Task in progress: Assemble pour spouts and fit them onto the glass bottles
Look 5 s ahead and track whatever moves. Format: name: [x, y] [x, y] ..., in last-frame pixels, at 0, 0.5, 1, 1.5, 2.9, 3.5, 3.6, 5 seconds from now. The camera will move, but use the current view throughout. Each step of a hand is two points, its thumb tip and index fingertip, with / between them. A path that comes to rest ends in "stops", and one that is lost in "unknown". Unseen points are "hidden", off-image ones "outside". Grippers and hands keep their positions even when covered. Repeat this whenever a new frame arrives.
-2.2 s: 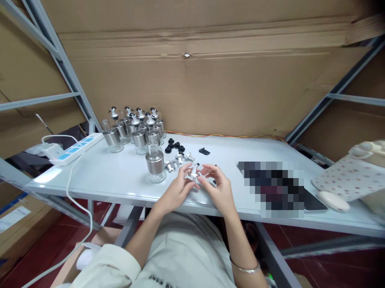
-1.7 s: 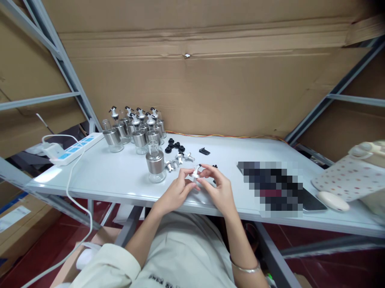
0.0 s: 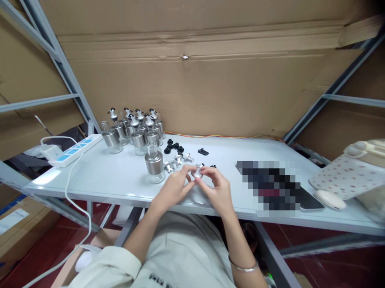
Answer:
silver pour spout: [198, 172] [203, 169] [203, 168] [206, 167] [205, 171] [206, 170] [208, 169] [199, 172]
left hand: [195, 182]/[196, 170] [190, 154]/[185, 150] [190, 155]/[183, 153] [196, 159]/[196, 156] [190, 177]/[192, 174] [195, 180]/[188, 170] [194, 180]/[189, 172] [194, 174]/[193, 171]
right hand: [198, 178]/[202, 176] [203, 175]/[207, 174] [203, 174]/[207, 174] [206, 174]/[212, 174] [201, 176]/[205, 179] [202, 175]/[205, 176] [205, 173]/[208, 173] [212, 172]/[203, 168]

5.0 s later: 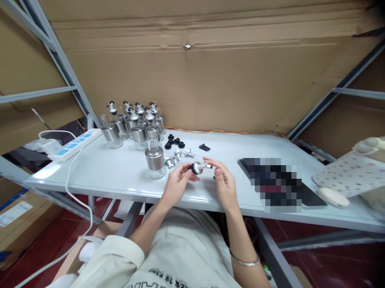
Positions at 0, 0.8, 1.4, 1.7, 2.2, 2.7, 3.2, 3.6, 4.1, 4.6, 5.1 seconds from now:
silver pour spout: [201, 167] [200, 167] [201, 167] [201, 168] [201, 168] [201, 168] [202, 169] [202, 169] [203, 171] [204, 176] [202, 173]
black rubber stopper: [193, 168] [192, 167] [193, 169] [193, 168] [194, 169] [194, 168] [195, 169] [195, 169] [195, 170] [197, 175] [195, 174]
small black cap: [214, 178] [214, 173] [217, 166] [217, 168] hidden hidden hidden hidden hidden hidden hidden
left hand: [195, 169]/[194, 166] [194, 169]/[192, 166] [194, 170]/[193, 166] [194, 170]/[194, 166] [195, 171]/[194, 167] [195, 171]/[194, 166] [195, 171]/[194, 167] [194, 171]/[194, 167] [195, 172]/[196, 167] [198, 178]/[201, 174] [197, 175]/[194, 173]
right hand: [214, 167]/[205, 164] [216, 175]/[212, 173] [216, 171]/[214, 167] [217, 171]/[213, 167] [216, 171]/[214, 175] [221, 171]/[216, 170] [223, 172]/[216, 171] [222, 167]/[214, 166] [208, 173]/[204, 169] [206, 178]/[203, 176] [206, 172]/[208, 168]

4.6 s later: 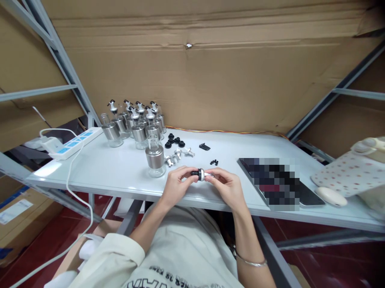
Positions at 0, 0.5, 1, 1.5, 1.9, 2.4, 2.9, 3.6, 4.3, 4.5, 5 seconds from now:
silver pour spout: [204, 174] [202, 171] [195, 168] [197, 172] [198, 175] [200, 180] [198, 181] [199, 181] [198, 169] stops
left hand: [198, 176]/[201, 172] [197, 174]/[195, 172] [195, 172]/[194, 166] [197, 176]/[193, 171] [200, 178]/[191, 173] [200, 181]/[192, 177] [198, 185]/[192, 179] [199, 180]/[195, 177] [199, 178]/[198, 170] [201, 185]/[204, 171] [204, 187]/[204, 168]
right hand: [206, 177]/[203, 175] [206, 171]/[208, 167] [204, 170]/[200, 169] [199, 176]/[195, 168] [198, 178]/[195, 169] [198, 182]/[196, 175] [196, 184]/[195, 177] [201, 182]/[199, 178] [199, 182]/[199, 170] [198, 183]/[203, 172] [199, 181]/[202, 174]

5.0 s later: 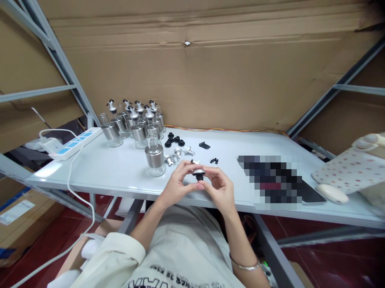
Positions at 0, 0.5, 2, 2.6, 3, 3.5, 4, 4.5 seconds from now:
black rubber stopper: [199, 176] [197, 181] [197, 177] [196, 174] [193, 176] [189, 180] [190, 181] [192, 178]
black spout lever: hidden hidden [202, 144] [203, 163] [211, 173] [202, 171] [202, 176] [199, 169]
left hand: [203, 186]/[203, 167] [205, 188]/[202, 163] [201, 180]/[204, 175] [198, 178]/[196, 162] [195, 181]/[199, 162] [193, 183]/[199, 163] [194, 184]/[201, 164] [195, 180]/[197, 161]
right hand: [199, 180]/[202, 172] [201, 179]/[200, 174] [203, 145]/[201, 146] [205, 158]/[206, 158] [211, 167]/[209, 166] [202, 165]/[200, 164] [203, 165]/[201, 167] [199, 169]/[198, 167]

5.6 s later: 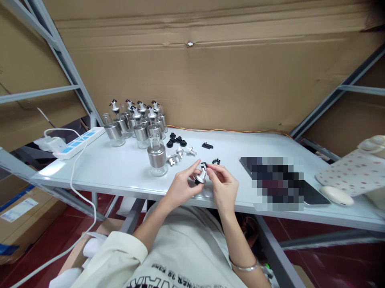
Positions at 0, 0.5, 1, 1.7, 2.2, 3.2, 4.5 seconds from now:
silver pour spout: [202, 174] [202, 173] [195, 169] [195, 172] [192, 168] [196, 167] [201, 166]
black rubber stopper: [198, 181] [198, 180] [194, 177] [194, 180] [190, 175] [199, 172] [200, 174]
black spout lever: [205, 165] [205, 165] [196, 162] [196, 165] [195, 162] [193, 163] [200, 158]
left hand: [201, 184]/[203, 161] [201, 183]/[203, 160] [199, 179]/[194, 159] [199, 183]/[194, 165] [196, 177]/[188, 159] [195, 170]/[199, 167] [191, 171]/[185, 155]
right hand: [208, 169]/[207, 166] [208, 168]/[207, 169] [197, 175]/[200, 164] [197, 178]/[200, 172] [204, 173]/[202, 166] [203, 171]/[201, 172] [203, 172]/[204, 166]

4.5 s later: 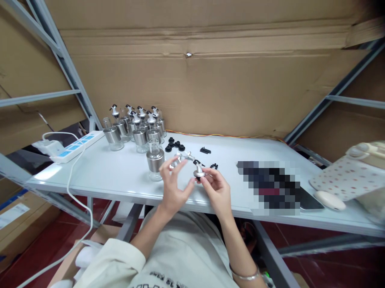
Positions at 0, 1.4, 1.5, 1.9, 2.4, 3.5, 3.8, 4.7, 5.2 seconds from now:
silver pour spout: [199, 170] [222, 166] [226, 151] [206, 146] [206, 148] [204, 156] [203, 157] [108, 98] [118, 116]
black rubber stopper: [199, 179] [217, 171] [221, 160] [203, 157] [203, 157] [202, 163] [202, 164] [114, 110] [120, 121]
black spout lever: [199, 163] [229, 158] [233, 145] [209, 138] [210, 140] [206, 150] [205, 149] [104, 87] [117, 108]
glass bottle with steel sleeve: [155, 162] [195, 174] [195, 174] [197, 177] [197, 178] [197, 177] [199, 178] [124, 130] [124, 136]
left hand: [189, 175]/[184, 160] [201, 184]/[190, 163] [204, 187]/[192, 163] [206, 191]/[195, 164] [206, 191]/[195, 162] [203, 192]/[195, 162] [206, 192]/[196, 165] [138, 126]/[124, 121] [130, 130]/[122, 124]
right hand: [201, 177]/[202, 171] [224, 170]/[223, 164] [227, 162]/[220, 153] [195, 165]/[196, 150] [195, 165]/[197, 151] [194, 166]/[195, 157] [191, 185]/[208, 160] [196, 183]/[192, 174] [196, 181]/[192, 172]

